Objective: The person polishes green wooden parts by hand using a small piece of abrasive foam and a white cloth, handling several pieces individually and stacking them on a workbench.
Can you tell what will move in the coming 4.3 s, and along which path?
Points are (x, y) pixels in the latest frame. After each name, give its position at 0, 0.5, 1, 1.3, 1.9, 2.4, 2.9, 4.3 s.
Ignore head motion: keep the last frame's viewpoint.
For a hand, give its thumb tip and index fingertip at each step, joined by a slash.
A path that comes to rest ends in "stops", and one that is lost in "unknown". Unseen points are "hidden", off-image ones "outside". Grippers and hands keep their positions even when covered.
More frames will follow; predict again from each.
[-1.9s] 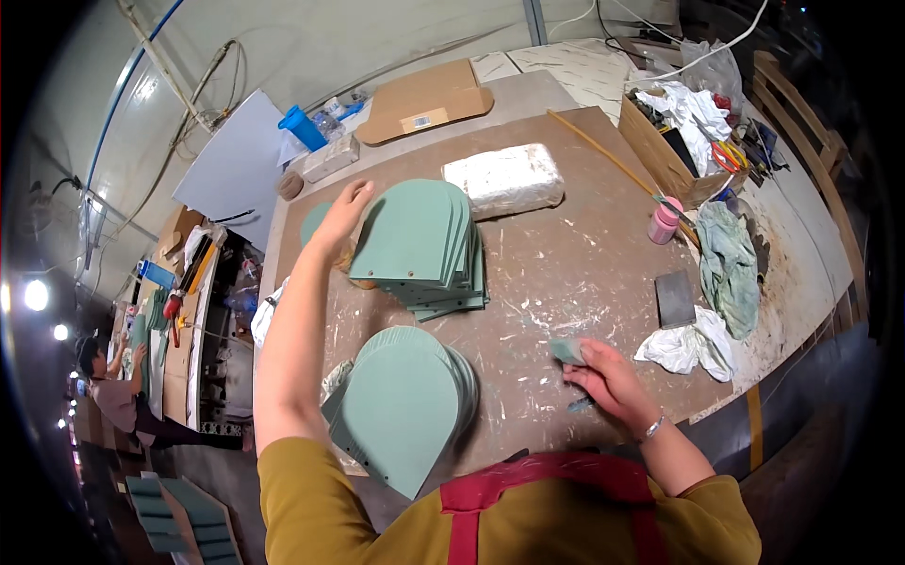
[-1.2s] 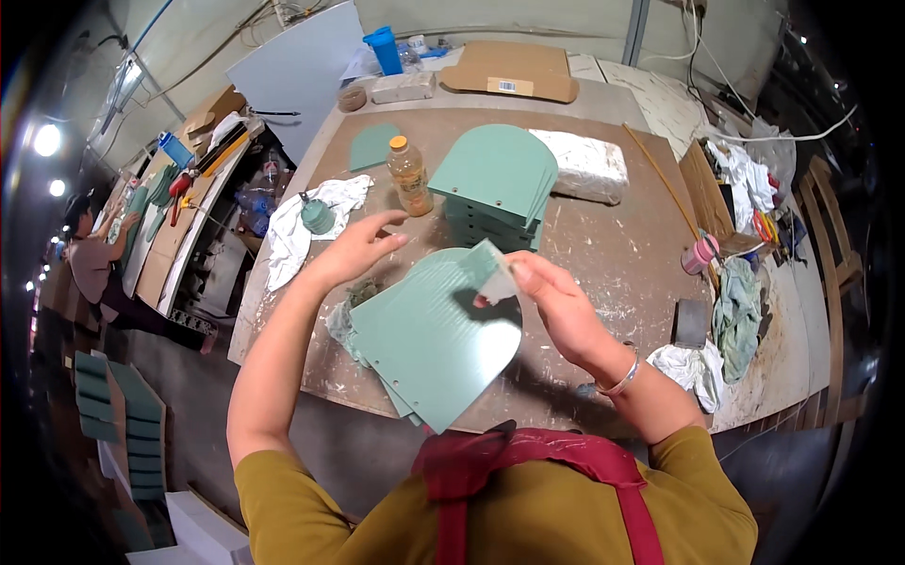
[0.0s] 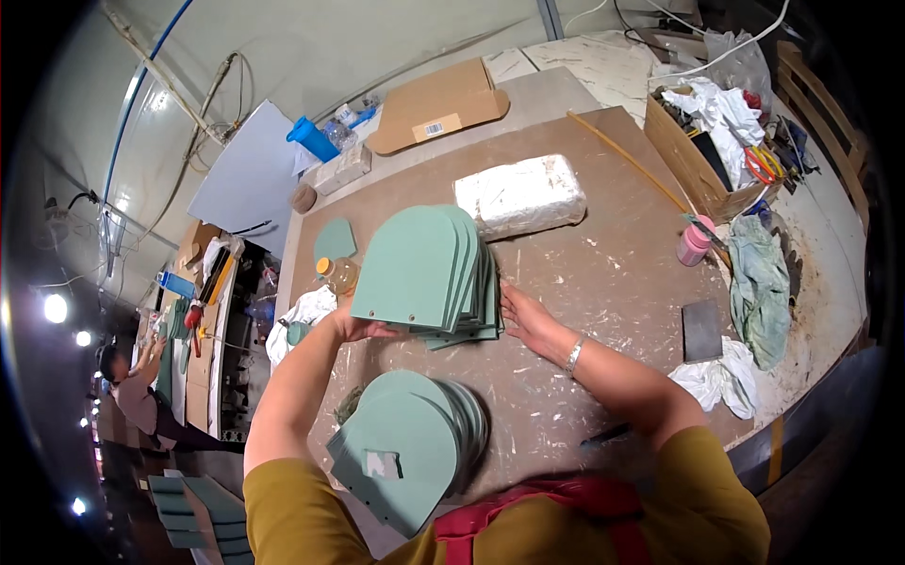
small green abrasive foam piece: (380, 463) (380, 463) (380, 463) (380, 463) (380, 463) (380, 463) (374, 462) (502, 410)
stack of green arched wooden panels: (447, 294) (455, 293) (535, 277) (583, 268) (596, 276) stops
green arched wooden panel: (406, 266) (421, 269) (514, 251) (563, 241) (595, 231) (555, 202) (265, 352) (403, 437)
left hand: (382, 292)/(399, 300) (415, 297)/(435, 306) (488, 294)/(501, 300) (531, 281)/(543, 289) (528, 211)/(527, 250) (509, 188)/(513, 198) (212, 347)/(230, 339) (358, 384)/(358, 391)
right hand: (502, 280)/(493, 287) (502, 262)/(492, 278) (585, 230)/(560, 260) (626, 224)/(602, 253) (678, 215)/(669, 205) (639, 291)/(634, 257) (392, 483)/(367, 444) (513, 429)/(501, 395)

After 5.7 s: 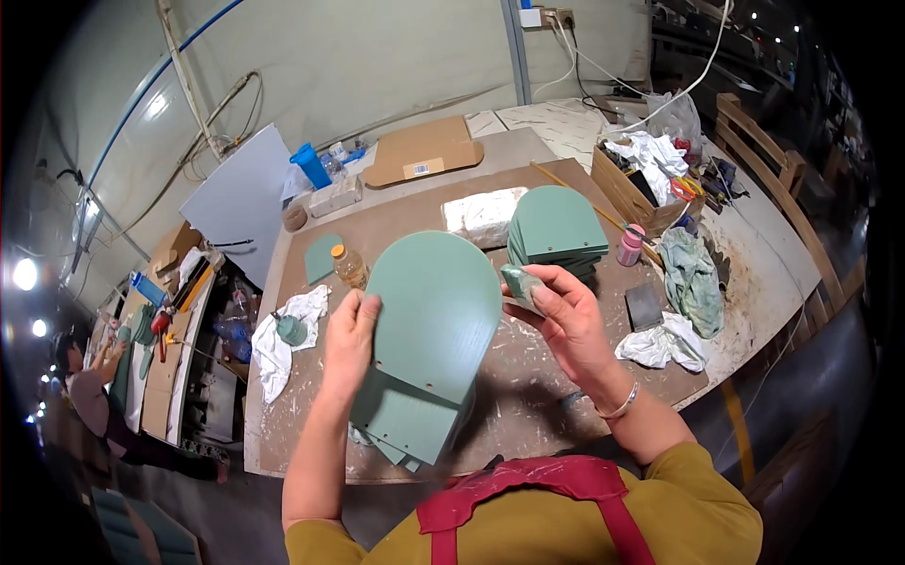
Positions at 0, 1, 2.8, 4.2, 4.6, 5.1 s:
small green abrasive foam piece: (522, 287) (479, 254) (578, 259) (641, 282) (622, 293) (534, 296)
green arched wooden panel: (433, 312) (449, 349) (468, 280) (552, 217) stops
green arched wooden panel: (409, 421) (409, 421) (409, 421) (409, 421) (409, 421) (403, 389)
left hand: (375, 295)/(378, 316) (420, 357)/(413, 334) (419, 328)/(413, 306) (518, 211)/(487, 203) (483, 203)/(468, 193) (428, 446)/(418, 417)
right hand: (537, 290)/(517, 274) (488, 267)/(482, 240) (580, 276)/(581, 247) (651, 283)/(638, 280) (632, 292)/(618, 287) (545, 292)/(527, 283)

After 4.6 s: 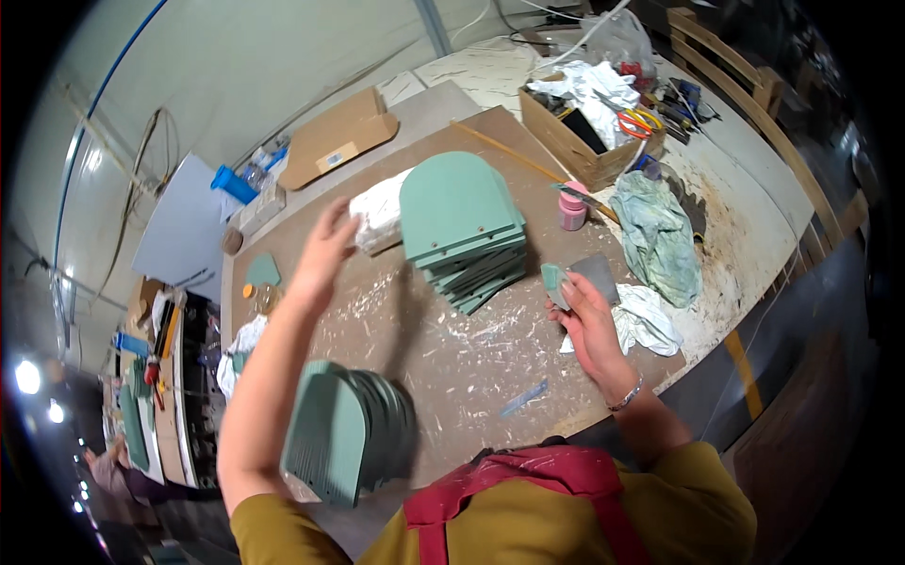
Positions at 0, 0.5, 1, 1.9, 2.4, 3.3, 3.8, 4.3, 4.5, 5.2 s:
small green abrasive foam piece: (556, 285) (422, 327) (261, 415) (286, 397) (296, 376) (310, 357) (384, 412) (380, 446) (382, 417) (352, 499)
green arched wooden panel: (325, 436) (333, 436) (338, 423) (336, 426) (334, 424) (332, 422) (332, 419) stops
left hand: (355, 215)/(348, 200) (352, 489)/(337, 462) (355, 475)/(341, 453) (342, 476)/(337, 454) (336, 476)/(337, 457) (345, 449)/(338, 422) (343, 447)/(334, 420) (336, 430)/(333, 402) stops
right hand: (566, 285)/(551, 277) (431, 325)/(415, 309) (260, 420)/(263, 404) (286, 394)/(280, 386) (294, 379)/(297, 364) (308, 355)/(317, 339) (384, 414)/(388, 390) (383, 459)/(387, 435) (381, 432)/(388, 404) (364, 509)/(350, 487)

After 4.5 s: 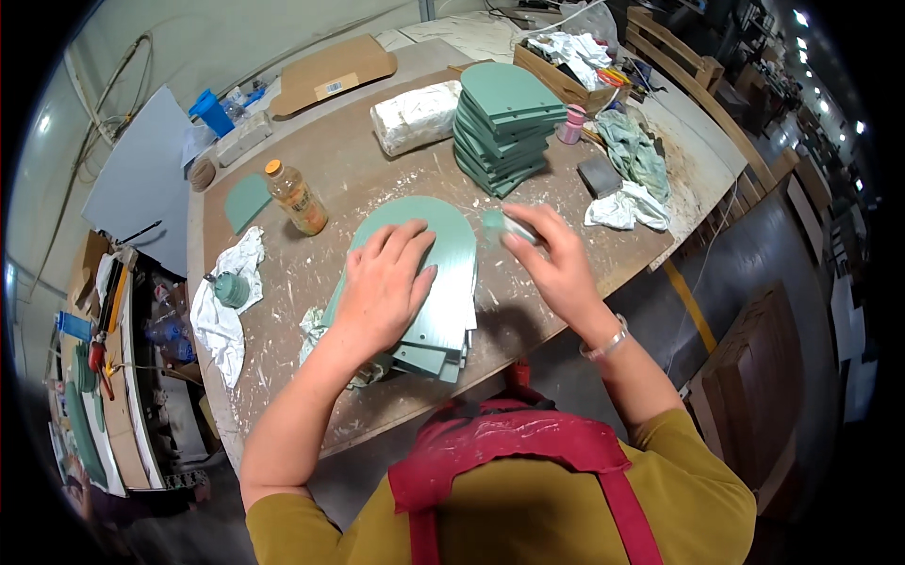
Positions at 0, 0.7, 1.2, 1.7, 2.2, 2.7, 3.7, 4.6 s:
small green abrasive foam piece: (503, 226) (466, 357) (523, 304) (483, 335) (491, 343) (546, 282) (520, 220) (467, 156)
green arched wooden panel: (410, 275) (411, 277) (408, 281) (433, 283) (433, 287) (432, 288) (401, 308) (358, 281)
left hand: (428, 275)/(427, 238) (426, 275)/(424, 239) (432, 282)/(452, 240) (452, 270)/(456, 222) (457, 276)/(450, 222) (453, 280)/(450, 225) (384, 403)/(384, 385) (303, 291)/(317, 287)
right hand: (508, 240)/(507, 213) (480, 372)/(469, 333) (534, 319)/(517, 287) (481, 357)/(488, 314) (491, 363)/(497, 327) (540, 297)/(554, 268) (536, 218)/(520, 205) (491, 143)/(464, 153)

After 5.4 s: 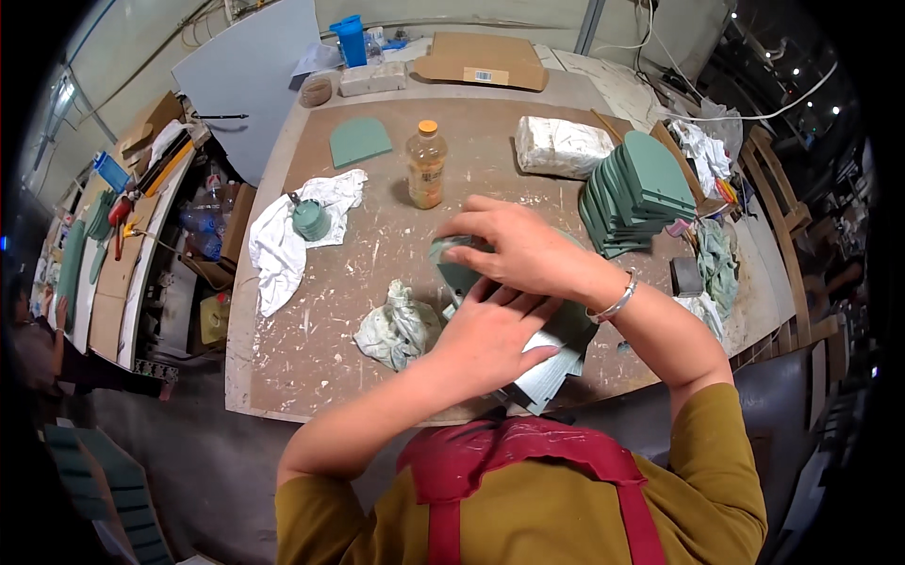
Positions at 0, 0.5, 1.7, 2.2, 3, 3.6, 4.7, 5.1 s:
small green abrasive foam piece: (452, 251) (472, 247) (584, 238) (520, 216) (602, 279) (591, 363) (591, 380) (575, 408)
green arched wooden panel: (516, 301) (513, 310) (527, 291) (525, 291) (537, 297) (540, 301) (542, 314) (542, 316)
left hand: (547, 352)/(557, 295) (554, 353)/(559, 300) (542, 322)/(560, 287) (543, 321)/(560, 285) (539, 321)/(556, 284) (543, 320)/(556, 280) (550, 286)/(576, 250) (557, 292)/(580, 252)
right hand: (455, 256)/(453, 238) (482, 250)/(475, 236) (595, 237)/(590, 226) (530, 216)/(524, 208) (605, 289)/(605, 272) (591, 377)/(593, 348) (579, 398)/(600, 370) (561, 426)/(585, 399)

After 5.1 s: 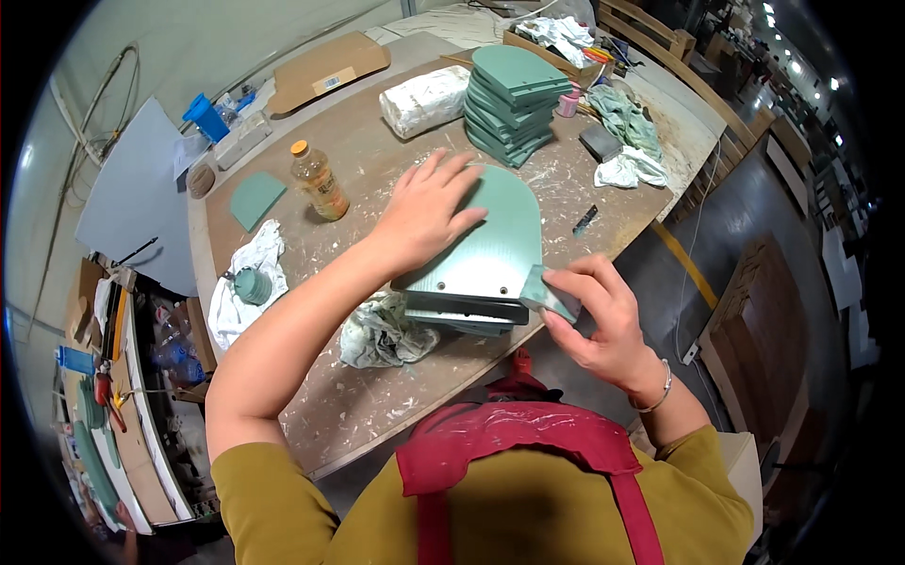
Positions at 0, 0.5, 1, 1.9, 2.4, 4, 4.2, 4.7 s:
small green abrasive foam piece: (547, 292) (414, 295) (482, 309) (562, 284) (443, 348) (426, 194) (455, 150) (463, 292)
crumpled green-stained white cloth: (385, 332) (385, 332) (385, 332) (385, 332) (484, 195) (365, 266) (365, 266) (366, 210)
left hand: (477, 211)/(477, 167) (487, 222)/(492, 184) (487, 223)/(490, 183) (371, 317)/(356, 278) (447, 210)/(441, 167) (490, 315)/(502, 260) (446, 295)/(450, 251) (351, 195)/(351, 196)
right hand: (546, 317)/(550, 278) (440, 315)/(428, 295) (501, 330)/(491, 304) (562, 305)/(555, 263) (449, 367)/(433, 344) (441, 188)/(434, 174) (458, 156)/(453, 142) (475, 298)/(449, 287)

